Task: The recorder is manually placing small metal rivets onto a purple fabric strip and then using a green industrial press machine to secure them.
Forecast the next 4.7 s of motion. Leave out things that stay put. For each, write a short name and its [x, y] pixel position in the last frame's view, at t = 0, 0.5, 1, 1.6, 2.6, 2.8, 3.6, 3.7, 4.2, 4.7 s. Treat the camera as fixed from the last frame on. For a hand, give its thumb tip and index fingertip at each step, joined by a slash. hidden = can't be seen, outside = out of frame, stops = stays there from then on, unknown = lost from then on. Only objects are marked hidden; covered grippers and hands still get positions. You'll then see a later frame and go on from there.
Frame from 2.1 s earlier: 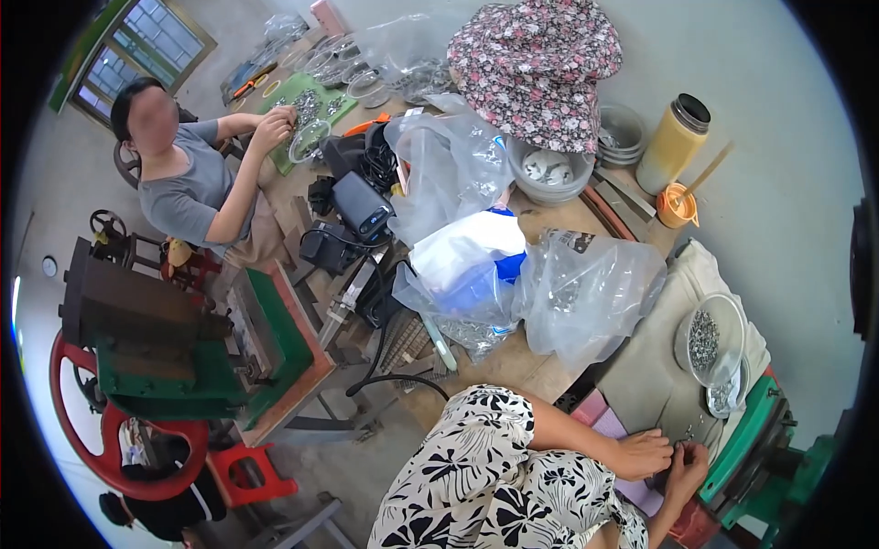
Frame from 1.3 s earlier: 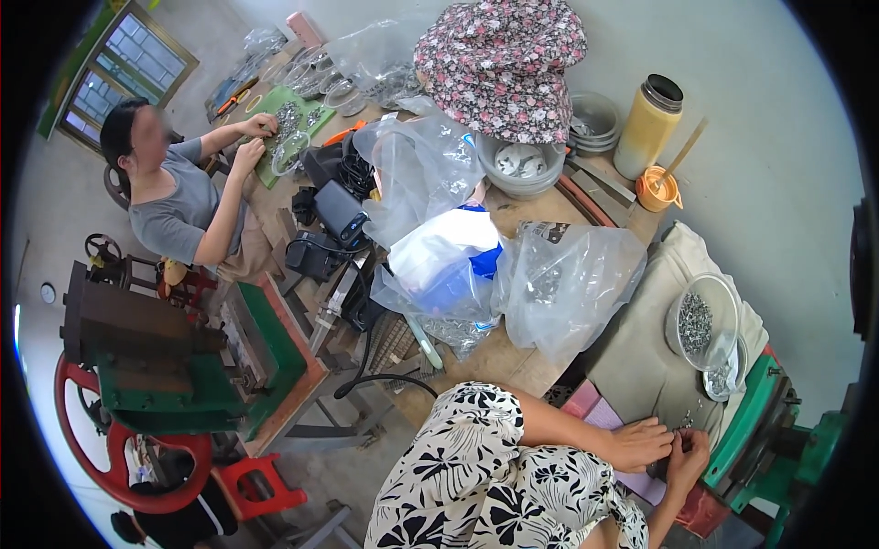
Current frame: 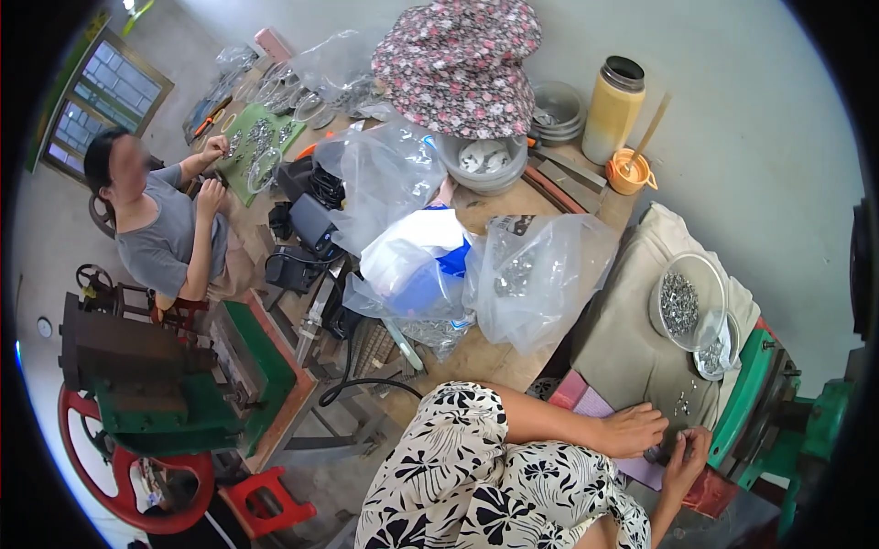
left hand: [638, 454]/[648, 440] [648, 450]/[656, 438] [654, 444]/[664, 430] [634, 443]/[642, 433] [638, 413]/[649, 409] [652, 399]/[663, 398] [648, 418]/[655, 415] [643, 413]/[649, 410] [645, 409]/[650, 403] [638, 425]/[645, 418]
right hand: [681, 438]/[684, 440] [686, 429]/[690, 429] [688, 442]/[693, 441] [675, 453]/[683, 445] [656, 452]/[670, 437] [655, 435]/[668, 413] [663, 443]/[671, 437] [662, 439]/[671, 433] [643, 467]/[651, 462] [668, 425]/[675, 421]

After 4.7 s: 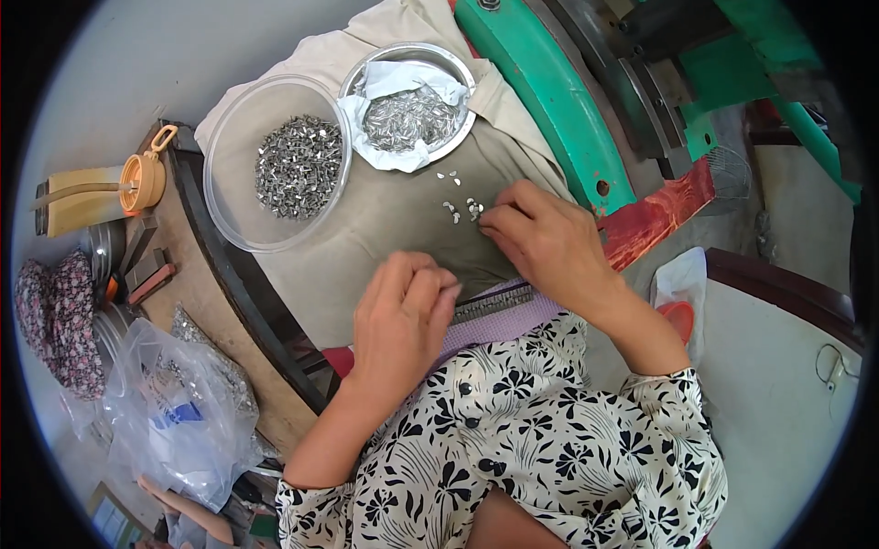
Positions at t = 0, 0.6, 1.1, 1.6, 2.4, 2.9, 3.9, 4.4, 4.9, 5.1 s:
slotted dark metal jig bar: [489, 303] [509, 295] [500, 299] [489, 309] [506, 303] [475, 314] [492, 308] [497, 308] [472, 315] [473, 316]
left hand: [451, 293]/[444, 284] [491, 312]/[488, 302] [487, 323]/[485, 298] [475, 329]/[472, 312] [493, 323]/[497, 309] [456, 338]/[447, 315] [489, 323]/[490, 312] [490, 330]/[487, 311] [439, 347]/[433, 320] [445, 344]/[446, 320]
right hand: [496, 232]/[496, 222] [535, 303]/[541, 289] [527, 316]/[522, 302] [518, 321]/[514, 306] [528, 315]/[530, 302] [521, 277]/[523, 265] [518, 272]/[519, 260] [518, 316]/[517, 304] [529, 313]/[524, 308] [522, 319]/[514, 309]

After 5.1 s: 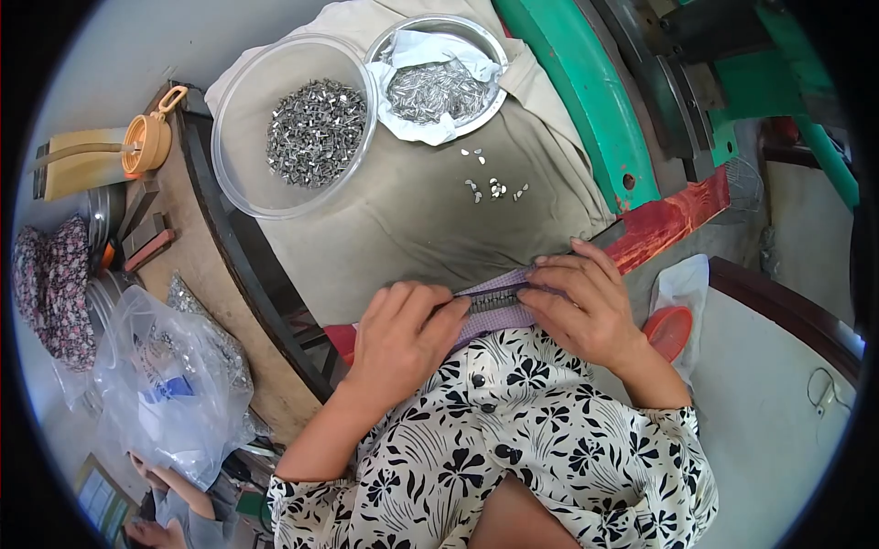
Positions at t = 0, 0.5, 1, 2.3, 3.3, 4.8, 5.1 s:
slotted dark metal jig bar: [489, 301] [479, 303] [481, 300] [473, 282] [477, 281] [473, 275] [499, 274]
left hand: [455, 328]/[459, 303] [453, 329]/[448, 304] [434, 330]/[431, 305] [431, 309]/[422, 283] [431, 309]/[427, 283] [448, 299]/[447, 285] [478, 276]/[467, 272]
right hand: [535, 308]/[529, 297] [517, 317]/[515, 306] [529, 311]/[526, 289] [521, 294]/[524, 264] [519, 209]/[521, 195] [418, 112]/[414, 105] [458, 103]/[461, 95]

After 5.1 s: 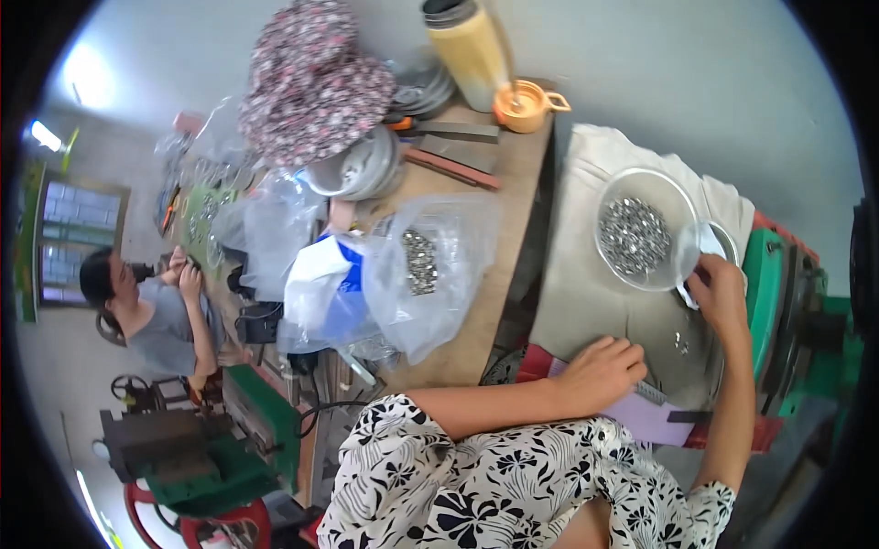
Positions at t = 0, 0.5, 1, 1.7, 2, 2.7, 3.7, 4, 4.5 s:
slotted dark metal jig bar: [646, 390] [639, 378] [639, 378] [639, 378] [639, 378] [639, 378] [604, 371] stops
small bunch of thin metal pins: hidden [700, 264] [718, 253] [722, 255] [712, 257] hidden [604, 360] stops
left hand: [630, 383]/[628, 376] [690, 284]/[698, 253] [711, 252]/[711, 249] [715, 254]/[717, 255] [704, 265]/[700, 255] [601, 367]/[614, 355] [590, 377]/[594, 358] stops
right hand: [691, 276]/[695, 272] [704, 264]/[697, 263] [723, 252]/[708, 251] [727, 251]/[711, 261] [714, 252]/[706, 259] [647, 353]/[654, 347] [607, 368]/[613, 362] stops

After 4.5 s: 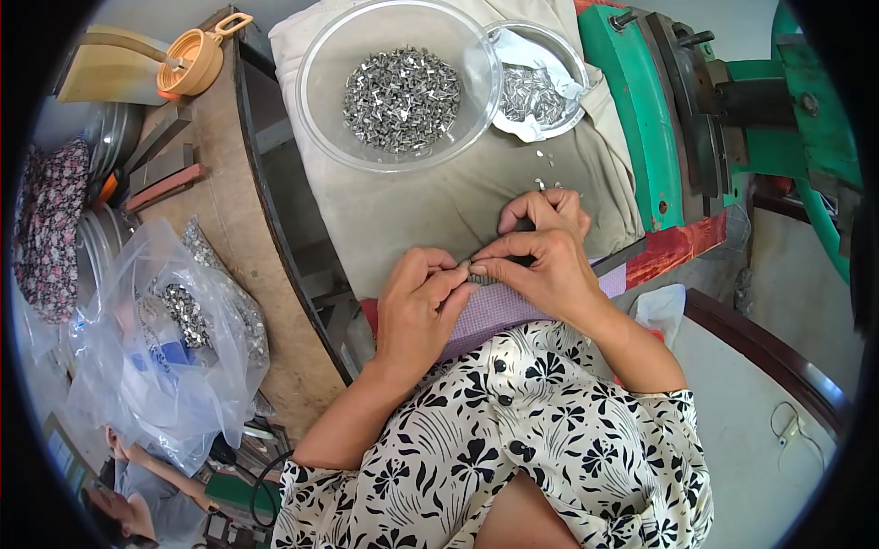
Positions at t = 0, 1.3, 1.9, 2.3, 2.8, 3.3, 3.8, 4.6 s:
small bunch of thin metal pins: [468, 265] [471, 262] [467, 264] [475, 262] [481, 263] [477, 263] [478, 263] [489, 263]
right hand: [480, 273]/[484, 257] [483, 272]/[491, 257] [481, 273]/[488, 257] [495, 273]/[500, 256] [502, 274]/[505, 260] [494, 272]/[500, 260] [497, 269]/[501, 260] [514, 271]/[516, 259]

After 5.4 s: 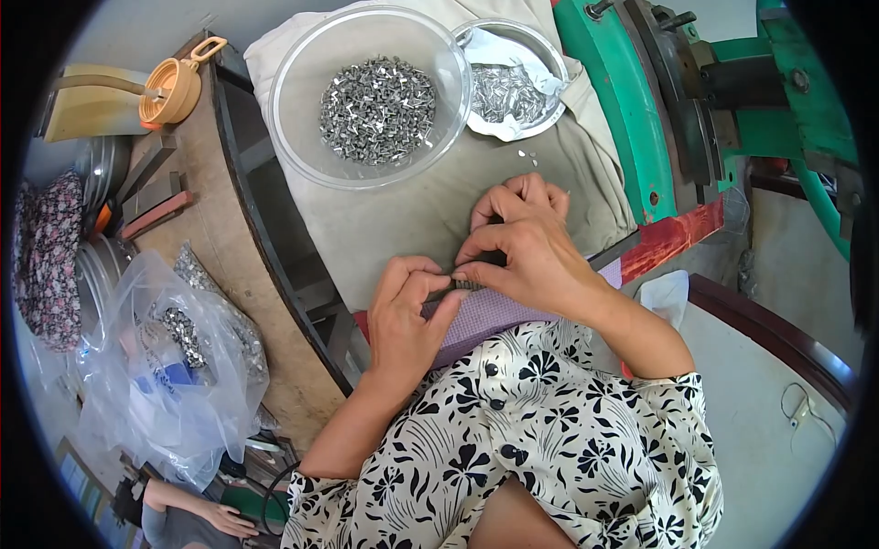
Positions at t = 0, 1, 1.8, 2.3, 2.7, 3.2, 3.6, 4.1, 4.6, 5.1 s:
slotted dark metal jig bar: [468, 284] [484, 279] [495, 286] [485, 293] [485, 293] [503, 286] [505, 285] [512, 281] [519, 280] [511, 281]
small bunch of thin metal pins: hidden [481, 268] [462, 267] [467, 267] [471, 267] [468, 265] [470, 264] [473, 262] [468, 264] [464, 265]
left hand: [457, 298]/[440, 283] [456, 297]/[441, 278] [464, 309]/[458, 290] [443, 291]/[437, 275] [452, 286]/[451, 270] [452, 280]/[447, 271] unknown
right hand: [464, 275]/[471, 260] [512, 272]/[515, 261] [521, 275]/[515, 260] [476, 271]/[480, 264] [539, 243]/[540, 235] [526, 279]/[533, 267] [535, 276]/[542, 265] [544, 270]/[542, 253] [537, 258]/[540, 244] [556, 270]/[559, 261]

